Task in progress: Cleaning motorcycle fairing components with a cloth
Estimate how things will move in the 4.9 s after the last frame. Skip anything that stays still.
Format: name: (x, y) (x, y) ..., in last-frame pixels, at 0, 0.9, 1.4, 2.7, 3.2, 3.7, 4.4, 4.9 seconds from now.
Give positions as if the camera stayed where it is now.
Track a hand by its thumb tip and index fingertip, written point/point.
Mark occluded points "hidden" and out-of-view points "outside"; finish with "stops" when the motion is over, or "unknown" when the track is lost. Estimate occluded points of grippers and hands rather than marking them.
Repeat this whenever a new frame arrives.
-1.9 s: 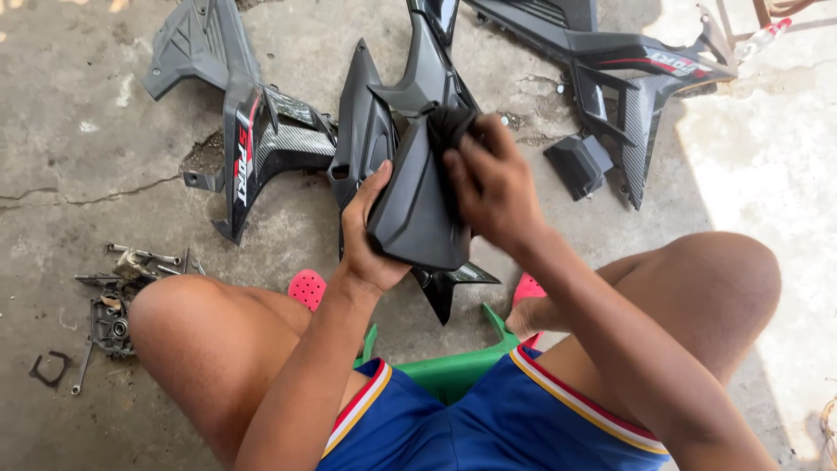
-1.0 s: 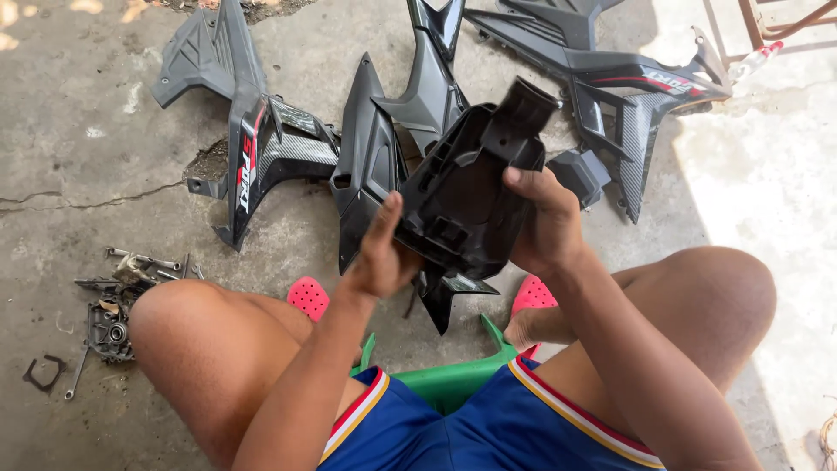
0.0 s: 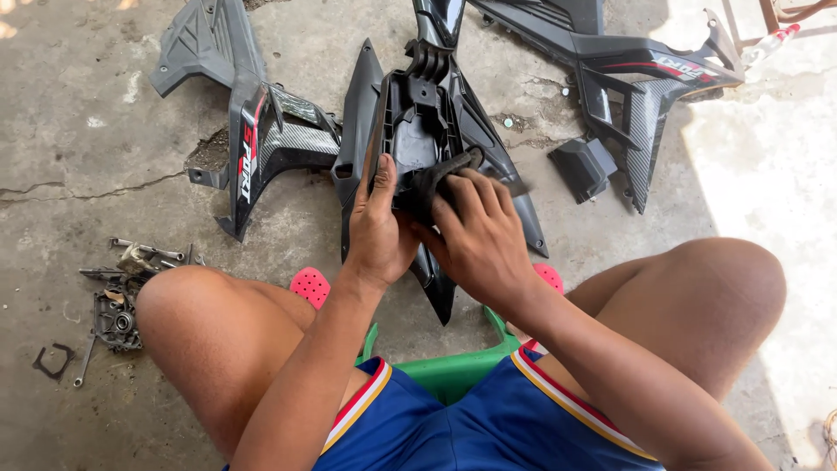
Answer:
black plastic hinged cover: (416, 131) (403, 115) (432, 112) (350, 169) (375, 199) (352, 184) (358, 185) (360, 172)
dark cleaning cloth: (442, 181) (435, 200) (451, 200) (404, 237) (420, 239) (455, 200) stops
left hand: (386, 157)/(388, 135) (394, 169)/(400, 142) (386, 203)/(420, 149) (385, 253)/(383, 155) (406, 265)/(370, 150) (337, 239)/(394, 133) (353, 250)/(388, 124) (374, 257)/(389, 139)
right hand: (418, 217)/(435, 202) (425, 239)/(427, 218) (442, 232)/(453, 243) (399, 272)/(402, 260) (410, 267)/(425, 271) (432, 249)/(442, 247) (442, 218)/(448, 199) (452, 235)/(436, 225)

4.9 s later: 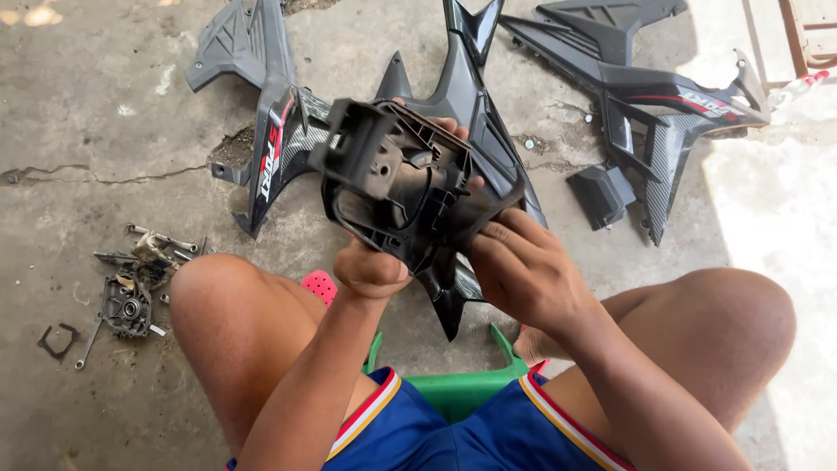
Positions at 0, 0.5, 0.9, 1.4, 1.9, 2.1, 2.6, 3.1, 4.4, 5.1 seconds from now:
black plastic hinged cover: (395, 181) (415, 206) (384, 205) (425, 226) (410, 191) (436, 183) (427, 171) (453, 196) (455, 165) (448, 197)
dark cleaning cloth: (479, 216) (460, 256) (497, 237) (479, 236) (468, 266) (460, 233) (447, 249) (527, 212) (471, 217) (538, 208)
left hand: (401, 265)/(425, 150) (413, 293)/(410, 157) (393, 300)/(392, 189) (442, 302)/(429, 265) (425, 279)/(438, 190) (433, 265)/(441, 194) (424, 266)/(439, 164) (445, 219)/(474, 187) (448, 185)/(426, 114) (399, 163)/(468, 138)
right hand: (479, 251)/(464, 239) (474, 255)/(482, 270) (514, 253)/(525, 227) (454, 253)/(478, 228) (484, 212)/(495, 207) (481, 205)/(468, 196) (454, 228)/(439, 218) (546, 165)/(543, 158) (457, 253)/(482, 213) (564, 178)/(611, 159)

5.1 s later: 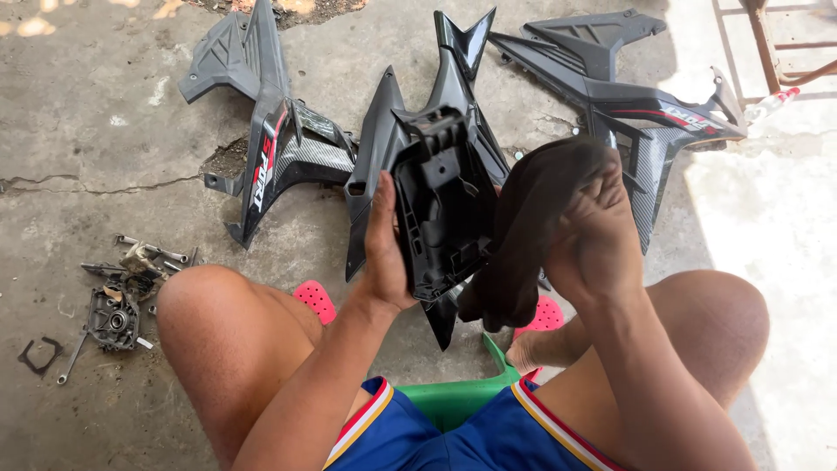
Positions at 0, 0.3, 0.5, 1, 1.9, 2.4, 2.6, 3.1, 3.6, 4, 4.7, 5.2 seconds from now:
black plastic hinged cover: (442, 212) (458, 223) (454, 221) (461, 223) (422, 201) (387, 192) (411, 197) (420, 192) (437, 199) (414, 187) (434, 190) (421, 195)
dark cleaning cloth: (530, 222) (495, 226) (486, 249) (491, 253) (452, 201) (569, 195) (540, 185) (463, 224) (468, 247) (436, 227) (451, 228) (459, 220)
left hand: (394, 179)/(461, 155) (403, 216)/(437, 198) (410, 214)/(435, 191) (425, 198)/(476, 170) (386, 193)/(431, 156) (310, 172)/(410, 141) (338, 171)/(432, 145) (375, 170)/(459, 155) (385, 178)/(450, 167) (360, 144)/(444, 139) (376, 160)/(452, 152) (376, 159)/(436, 137)
right hand: (554, 194)/(598, 175) (501, 197)/(523, 206) (485, 218)/(515, 217) (490, 215)/(540, 219) (462, 235)/(467, 223) (577, 207)/(566, 176) (539, 223)/(523, 185) (441, 280)/(435, 283) (463, 243)/(463, 239) (434, 276)/(424, 241) (449, 274)/(439, 247) (473, 221)/(467, 214)

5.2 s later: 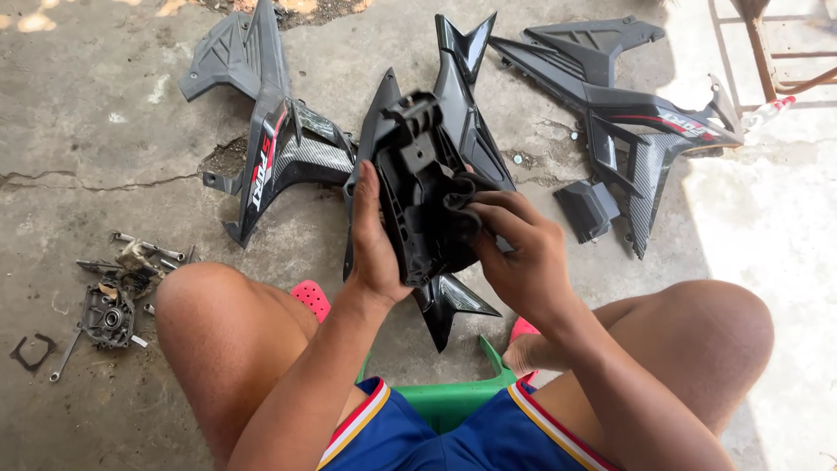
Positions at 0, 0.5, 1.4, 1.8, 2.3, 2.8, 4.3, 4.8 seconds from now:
black plastic hinged cover: (421, 194) (387, 180) (412, 202) (434, 198) (465, 229) (458, 219) (469, 244) (471, 236)
dark cleaning cloth: (458, 220) (530, 201) (459, 233) (523, 213) (495, 189) (510, 207) (520, 221) (511, 244)
left hand: (376, 157)/(437, 137) (306, 158)/(416, 133) (373, 219)/(412, 179) (382, 168)/(449, 180) (426, 171)/(501, 180) (417, 177)/(461, 176) (445, 206)/(464, 232) (444, 186)/(497, 192)
right hand: (472, 221)/(466, 213) (568, 201)/(557, 225) (450, 250)/(493, 241) (577, 210)/(608, 219) (489, 223)/(499, 197) (521, 183)/(517, 175) (511, 220)/(539, 163) (521, 200)/(532, 149)

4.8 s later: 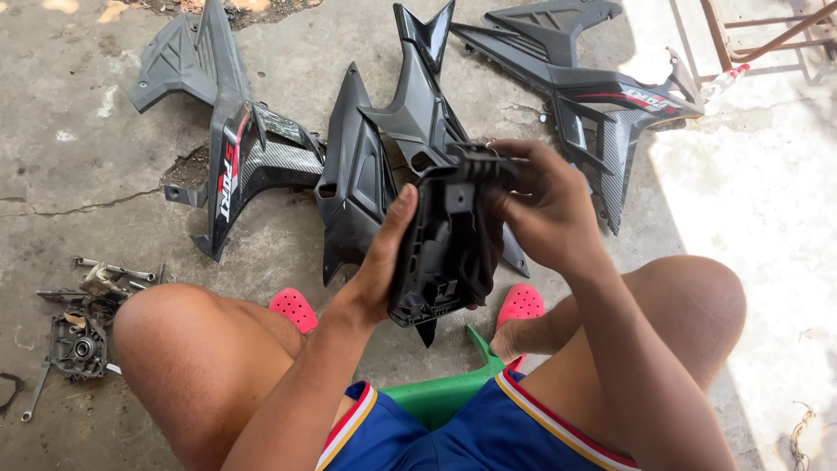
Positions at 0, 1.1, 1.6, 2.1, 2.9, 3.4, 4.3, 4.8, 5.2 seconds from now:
black plastic hinged cover: (445, 238) (408, 189) (397, 217) (319, 180) (398, 196) (411, 181) (460, 149) (491, 199) (415, 181)
dark cleaning cloth: (487, 242) (490, 192) (464, 206) (471, 165) (518, 234) (495, 252) (510, 201) (553, 178) (544, 175)
left hand: (412, 190)/(468, 191) (397, 195)/(383, 136) (353, 171)/(410, 137) (256, 161)/(321, 112) (372, 186)/(378, 133) (455, 228)/(377, 136) (399, 216)/(423, 175) (449, 284)/(428, 148) (357, 173)/(372, 129)
right hand: (493, 196)/(499, 143) (504, 174)/(497, 180) (484, 173)/(497, 176) (602, 129)/(591, 162) (516, 193)/(518, 187) (486, 230)/(500, 238) (512, 178)/(495, 166) (512, 170)/(502, 172) (568, 176)/(554, 194)

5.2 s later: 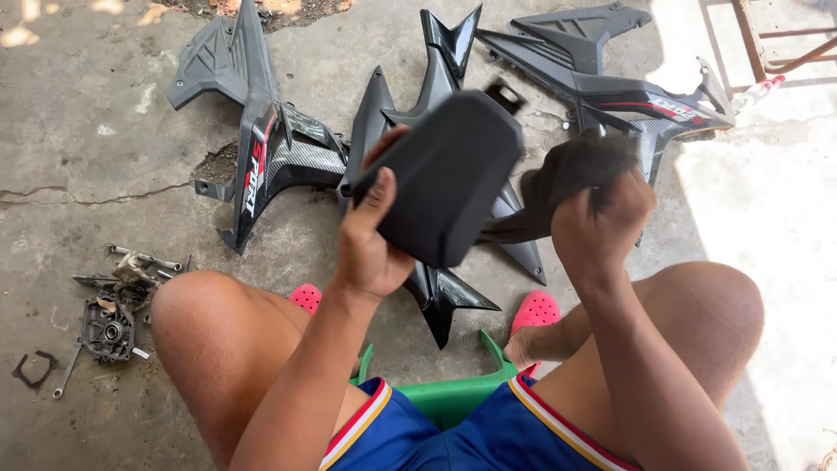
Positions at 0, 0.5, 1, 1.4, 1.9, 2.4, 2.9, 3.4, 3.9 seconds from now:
black plastic hinged cover: (442, 177) (428, 178) (425, 208) (475, 189) (487, 210) (505, 196) (443, 161) (454, 153) (443, 178)
dark cleaning cloth: (569, 177) (498, 197) (483, 201) (525, 208) (531, 202) (541, 206) (528, 194) (471, 207) (467, 211)
left hand: (387, 167)/(403, 125) (385, 167)/(398, 130) (389, 175)/(440, 139) (505, 278)/(503, 184) (455, 217)/(490, 203) (458, 200)/(477, 190) (414, 175)/(437, 137) (397, 186)/(441, 150) (438, 202)/(431, 137)
right hand: (593, 178)/(579, 196) (534, 188)/(526, 200) (496, 189)/(492, 193) (510, 175)/(509, 174) (527, 178)/(517, 202) (534, 166)/(531, 207) (488, 237)/(487, 238) (456, 245)/(462, 263) (473, 219)/(472, 218)

